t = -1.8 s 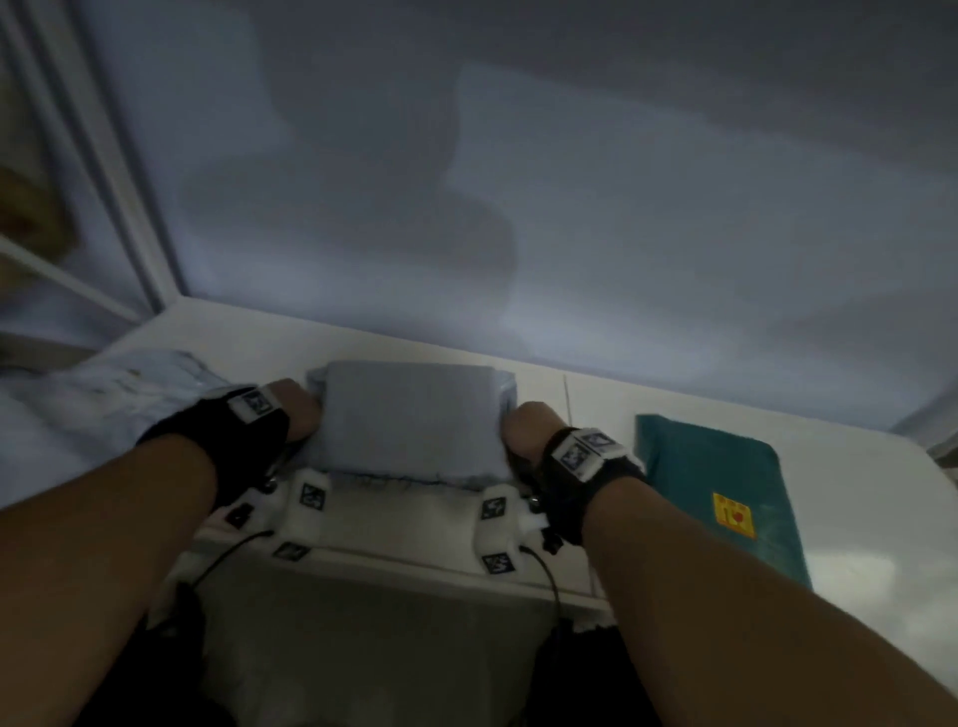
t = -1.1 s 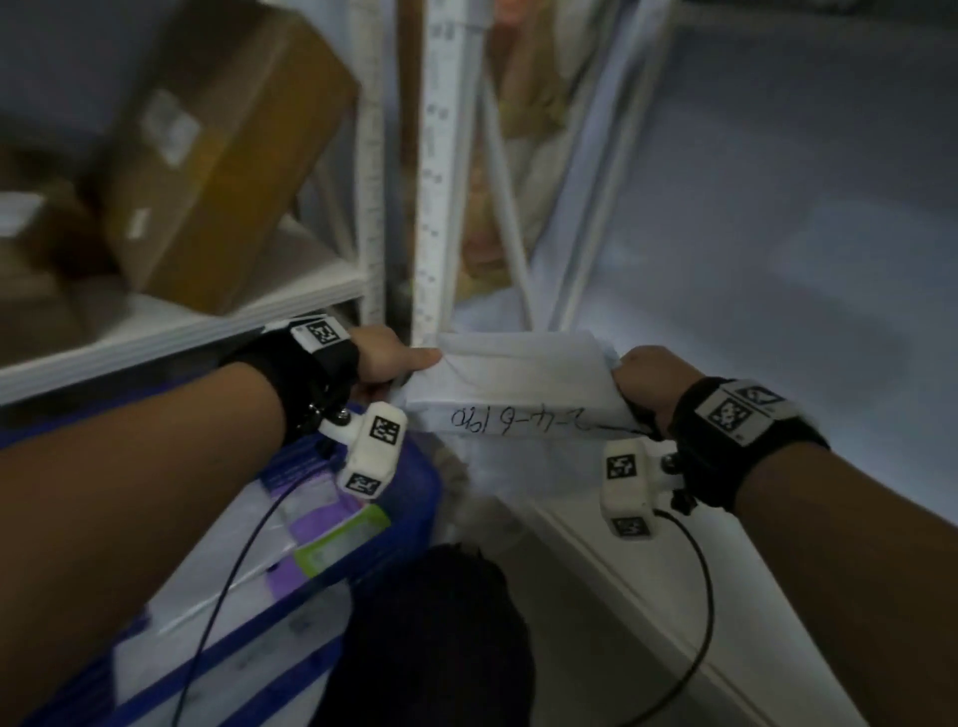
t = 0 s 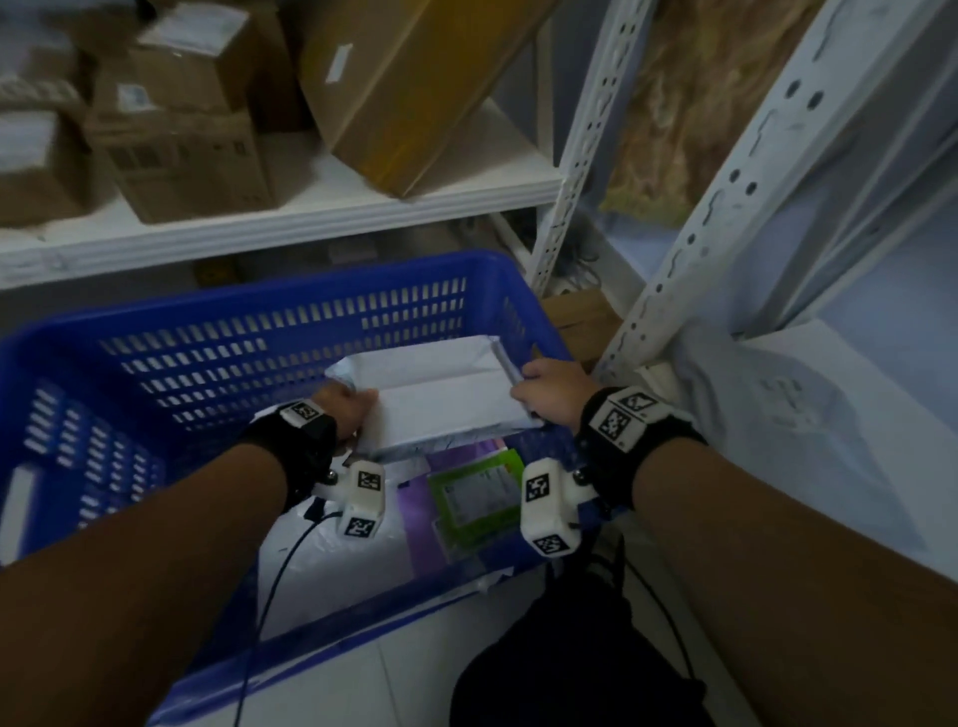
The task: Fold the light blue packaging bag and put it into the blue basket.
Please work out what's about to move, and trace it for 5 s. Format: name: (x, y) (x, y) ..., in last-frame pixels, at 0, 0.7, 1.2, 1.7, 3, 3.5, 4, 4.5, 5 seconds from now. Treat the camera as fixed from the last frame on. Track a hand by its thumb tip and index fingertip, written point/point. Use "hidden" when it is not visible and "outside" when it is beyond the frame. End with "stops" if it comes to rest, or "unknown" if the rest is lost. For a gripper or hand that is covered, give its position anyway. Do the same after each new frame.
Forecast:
light blue package with handwritten numbers: (437, 393) hidden hidden (565, 474) stops
light blue bag with shipping label: (793, 435) (777, 440) (891, 552) outside outside outside outside outside outside
left hand: (374, 387)/(367, 413) (750, 391)/(689, 394) (833, 516)/(812, 474) outside outside outside outside outside outside
right hand: (517, 387)/(521, 396) (837, 468)/(819, 464) outside/(940, 578) outside outside outside outside outside outside

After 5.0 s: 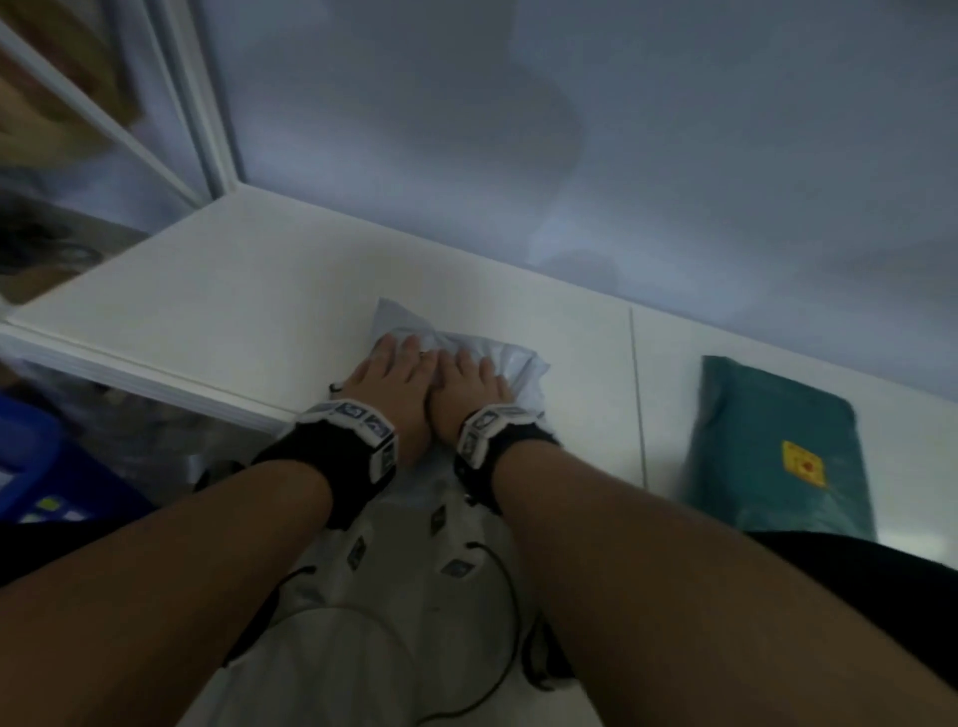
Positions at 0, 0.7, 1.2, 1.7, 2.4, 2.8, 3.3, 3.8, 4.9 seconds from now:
left hand: (429, 409)/(431, 351) (429, 402)/(430, 346) (438, 411)/(433, 346) (428, 402)/(432, 345) (410, 368)/(417, 337) (414, 383)/(420, 351) (437, 385)/(431, 365) (423, 387)/(428, 353) (418, 422)/(430, 365)
right hand: (431, 381)/(442, 350) (453, 393)/(474, 359) (458, 381)/(471, 356) (459, 373)/(484, 346) (415, 403)/(412, 368) (452, 400)/(471, 366) (462, 407)/(480, 369) (430, 395)/(436, 358) (500, 366)/(511, 368)

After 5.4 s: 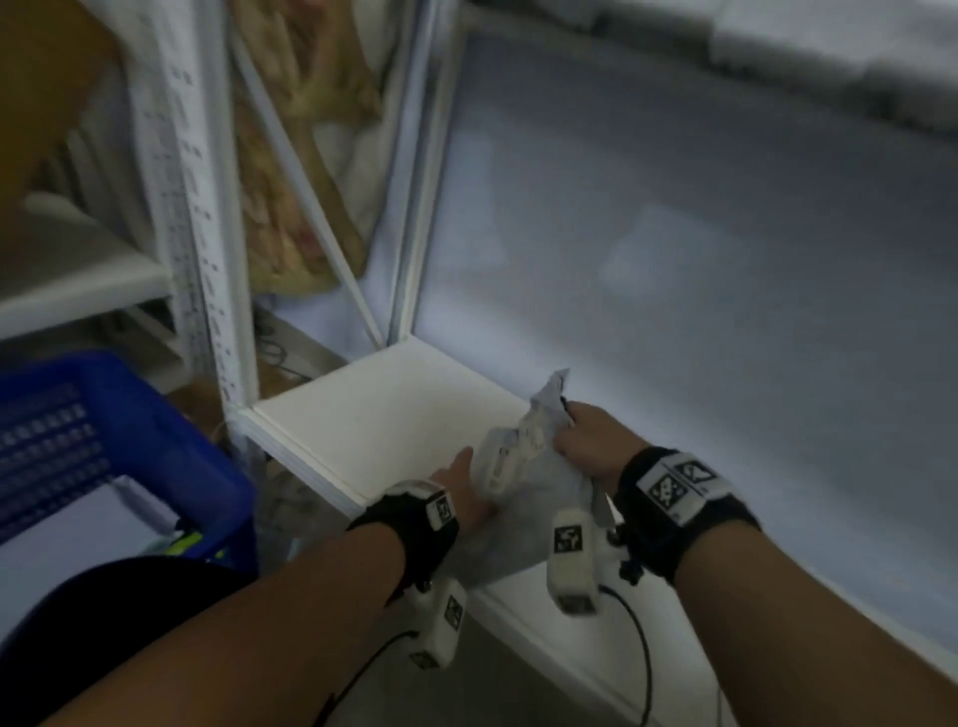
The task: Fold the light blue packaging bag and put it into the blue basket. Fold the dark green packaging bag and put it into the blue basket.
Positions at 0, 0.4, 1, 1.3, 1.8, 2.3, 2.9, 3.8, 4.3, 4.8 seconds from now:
light blue bag with shipping label: (524, 480) (406, 382) outside outside (46, 532) outside hidden hidden hidden hidden
dark green packaging bag: outside outside outside outside outside outside outside (717, 598) (709, 604) (605, 525)
left hand: (507, 495)/(462, 447) (387, 397)/(377, 409) outside/(41, 407) outside outside (149, 382)/(144, 402) (621, 473)/(599, 464) (599, 519)/(585, 508) (622, 549)/(604, 546) (596, 521)/(582, 468)
right hand: (557, 429)/(549, 434) (428, 303)/(424, 310) (22, 240)/(41, 251) (29, 346)/(15, 327) (128, 425)/(129, 431) (179, 363)/(206, 381) (681, 559)/(682, 541) (649, 606)/(676, 574) (734, 646)/(745, 633) (696, 554)/(686, 570)

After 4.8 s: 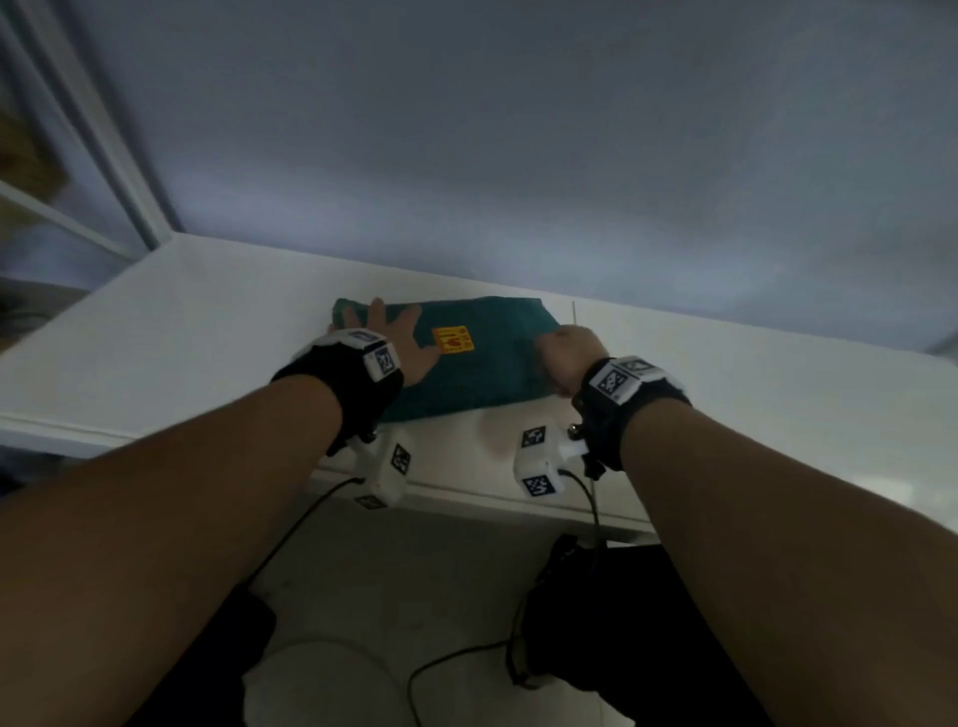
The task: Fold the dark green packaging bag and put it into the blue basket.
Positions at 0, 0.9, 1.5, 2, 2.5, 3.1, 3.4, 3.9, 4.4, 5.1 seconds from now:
dark green packaging bag: (452, 354) (428, 391) (425, 387) (421, 390) (419, 394) (414, 407) (413, 409) (416, 363) (403, 402) (404, 407)
left hand: (436, 354)/(410, 306) (400, 380)/(389, 361) (405, 383)/(362, 339) (393, 381)/(352, 335) (399, 368)/(372, 314) (363, 359)/(331, 333) (324, 364)/(294, 384) (327, 298)/(312, 318) (238, 385)/(285, 393) (378, 392)/(344, 343)
right hand: (537, 342)/(533, 361) (431, 379)/(444, 351) (428, 384)/(450, 342) (456, 377)/(481, 341) (436, 358)/(467, 316) (464, 363)/(491, 337) (519, 376)/(532, 390) (518, 314)/(525, 315) (564, 358)/(545, 368) (447, 388)/(482, 353)

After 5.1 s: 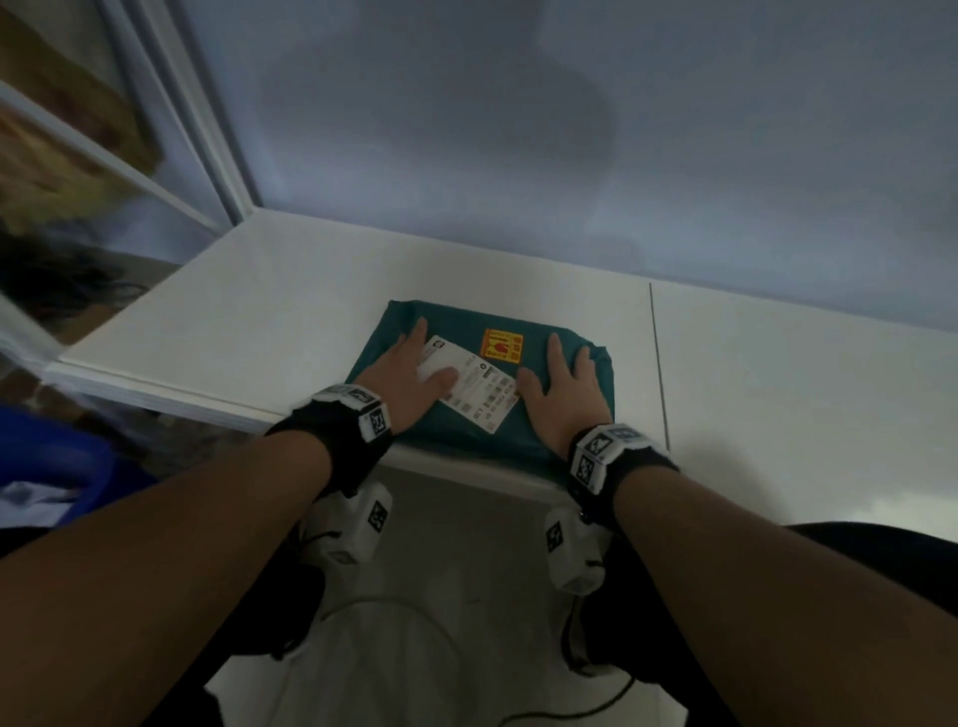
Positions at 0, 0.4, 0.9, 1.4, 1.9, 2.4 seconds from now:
dark green packaging bag: (482, 385) (483, 390) (483, 394) (480, 396) (480, 396) (462, 361)
left hand: (453, 369)/(419, 318) (451, 357)/(412, 306) (444, 342)/(405, 316) (366, 345)/(347, 360) (386, 376)/(354, 401) (348, 380)/(344, 392)
right hand: (521, 368)/(557, 334) (535, 350)/(571, 323) (539, 352)/(580, 330) (596, 368)/(625, 365) (567, 387)/(592, 396) (551, 345)/(541, 343)

